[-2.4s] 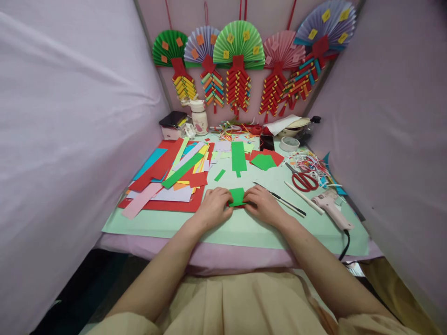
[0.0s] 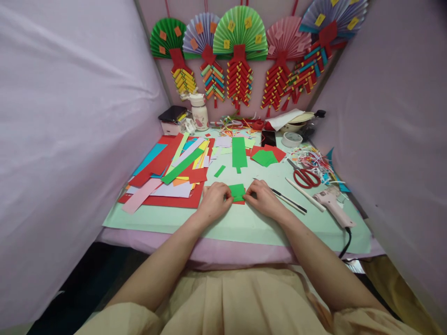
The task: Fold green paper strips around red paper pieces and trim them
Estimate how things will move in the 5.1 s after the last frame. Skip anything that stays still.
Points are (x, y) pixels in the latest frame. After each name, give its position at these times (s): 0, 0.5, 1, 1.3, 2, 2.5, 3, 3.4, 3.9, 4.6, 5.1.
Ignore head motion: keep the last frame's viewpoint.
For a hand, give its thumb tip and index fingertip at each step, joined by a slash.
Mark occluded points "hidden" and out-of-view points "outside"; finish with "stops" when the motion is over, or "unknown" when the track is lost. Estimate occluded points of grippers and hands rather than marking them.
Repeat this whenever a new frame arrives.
slim black-handled knife: (284, 197) (284, 197) (284, 197) (284, 197) (284, 197) (284, 197) (284, 197) (284, 197) (284, 197) (275, 193) (267, 205)
left hand: (230, 198)/(229, 200) (228, 196)/(230, 196) (230, 200)/(236, 203) (231, 203)/(238, 205) (225, 206)/(228, 208) (232, 204)/(239, 204) (229, 205)/(230, 206) (229, 202)/(236, 203) (230, 208)/(233, 209) (239, 201)/(241, 194) (239, 206)/(244, 200)
right hand: (245, 196)/(249, 199) (247, 195)/(243, 196) (246, 199)/(239, 204) (246, 201)/(237, 205) (254, 202)/(244, 204) (246, 203)/(237, 205) (249, 204)/(241, 206) (248, 203)/(239, 205) (252, 204)/(244, 205) (284, 199)/(285, 199) (281, 211)/(270, 204)

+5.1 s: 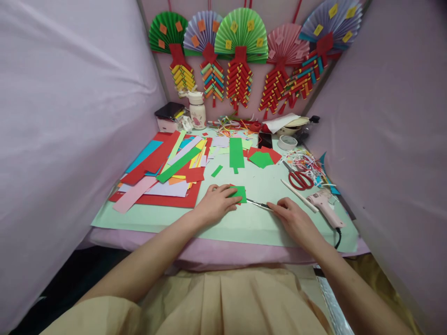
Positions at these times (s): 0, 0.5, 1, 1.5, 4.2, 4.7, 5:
folded green paper: (238, 194) (239, 193) (239, 194) (239, 193) (237, 195) (234, 188) (232, 187)
slim black-handled knife: (264, 206) (265, 211) (253, 211) (253, 211) (247, 211) stops
left hand: (236, 206)/(241, 200) (238, 217)/(242, 199) (240, 217)/(242, 200) (239, 218)/(243, 200) (232, 199)/(232, 205) (227, 189)/(229, 191) (222, 186)/(225, 189)
right hand: (277, 212)/(266, 205) (281, 216)/(267, 210) (264, 215)/(252, 210) (262, 217)/(251, 213) unknown

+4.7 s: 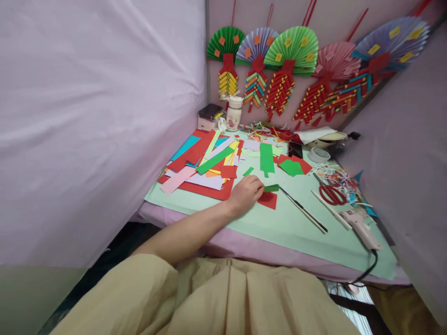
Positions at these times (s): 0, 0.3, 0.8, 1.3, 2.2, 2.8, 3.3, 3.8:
folded green paper: (270, 188) (271, 186) (272, 184) (274, 186) (268, 193) (267, 196) (268, 200) (268, 200)
slim black-handled knife: (303, 209) (303, 209) (303, 209) (303, 209) (306, 201) (316, 201) stops
left hand: (264, 187)/(264, 190) (261, 184)/(263, 187) (261, 182)/(262, 184) (259, 179)/(258, 183) (261, 191)/(266, 192) (263, 194)/(264, 194) (264, 197)/(265, 197) (265, 197)/(266, 197)

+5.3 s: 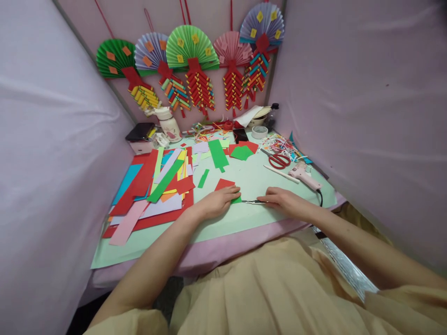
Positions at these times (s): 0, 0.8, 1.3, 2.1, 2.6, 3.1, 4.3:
folded green paper: (236, 198) (233, 197) (231, 193) (232, 193) (227, 182) (232, 192) (234, 194)
slim black-handled knife: (256, 201) (243, 216) (265, 201) (263, 200) (266, 188) (263, 188) (260, 193)
left hand: (229, 200)/(243, 195) (227, 195)/(241, 191) (228, 201)/(231, 189) (223, 194)/(231, 189) (217, 180)/(219, 181) (227, 191)/(226, 192) (228, 194)/(226, 198)
right hand: (266, 204)/(256, 202) (257, 219)/(246, 218) (278, 206)/(268, 201) (277, 204)/(266, 199) (280, 195)/(269, 188) (279, 194)/(268, 187) (277, 198)/(266, 191)

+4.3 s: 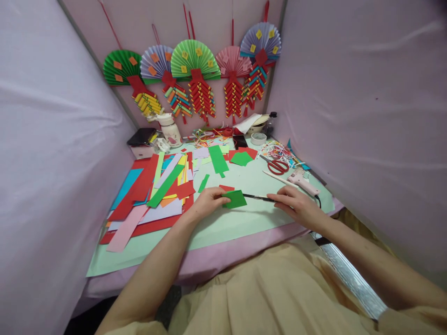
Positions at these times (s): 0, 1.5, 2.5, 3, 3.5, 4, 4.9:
folded green paper: (235, 199) hidden (241, 209) (238, 206) (236, 206) (234, 198) (224, 177)
slim black-handled knife: (261, 198) (258, 211) (263, 211) (262, 183) (268, 187) stops
right hand: (278, 203)/(266, 196) (271, 216)/(261, 212) (279, 215)/(267, 212) (265, 191)/(266, 186) (240, 210)/(240, 198) (237, 201)/(235, 193) (228, 182)/(228, 161)

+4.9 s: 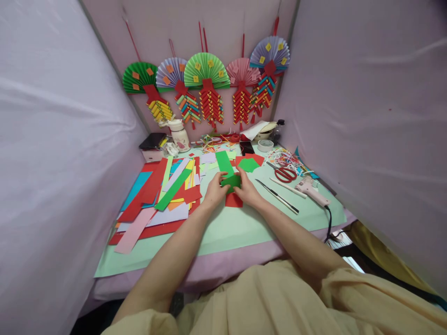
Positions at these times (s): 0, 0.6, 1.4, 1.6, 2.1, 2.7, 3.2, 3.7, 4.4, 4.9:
folded green paper: (231, 182) (231, 183) (229, 182) (229, 182) (229, 182) (237, 181) (249, 161) (243, 165) stops
wide green paper strip: (223, 162) (223, 162) (223, 162) (223, 162) (223, 162) (223, 162) (223, 162) (223, 162) (221, 165) (220, 178)
left hand: (228, 186)/(228, 174) (227, 186)/(228, 172) (227, 187)/(227, 174) (228, 186)/(226, 173) (227, 187)/(226, 174) (232, 184)/(228, 178) (228, 184)/(227, 180) (231, 189)/(233, 186) (239, 196)/(237, 189) (223, 174)/(224, 173)
right hand: (236, 188)/(236, 167) (235, 191)/(238, 166) (236, 193)/(234, 168) (238, 192)/(230, 172) (234, 194)/(235, 169) (242, 177)/(242, 179) (255, 160)/(256, 161) (240, 163)/(242, 163) (224, 167)/(227, 159) (228, 173)/(227, 172)

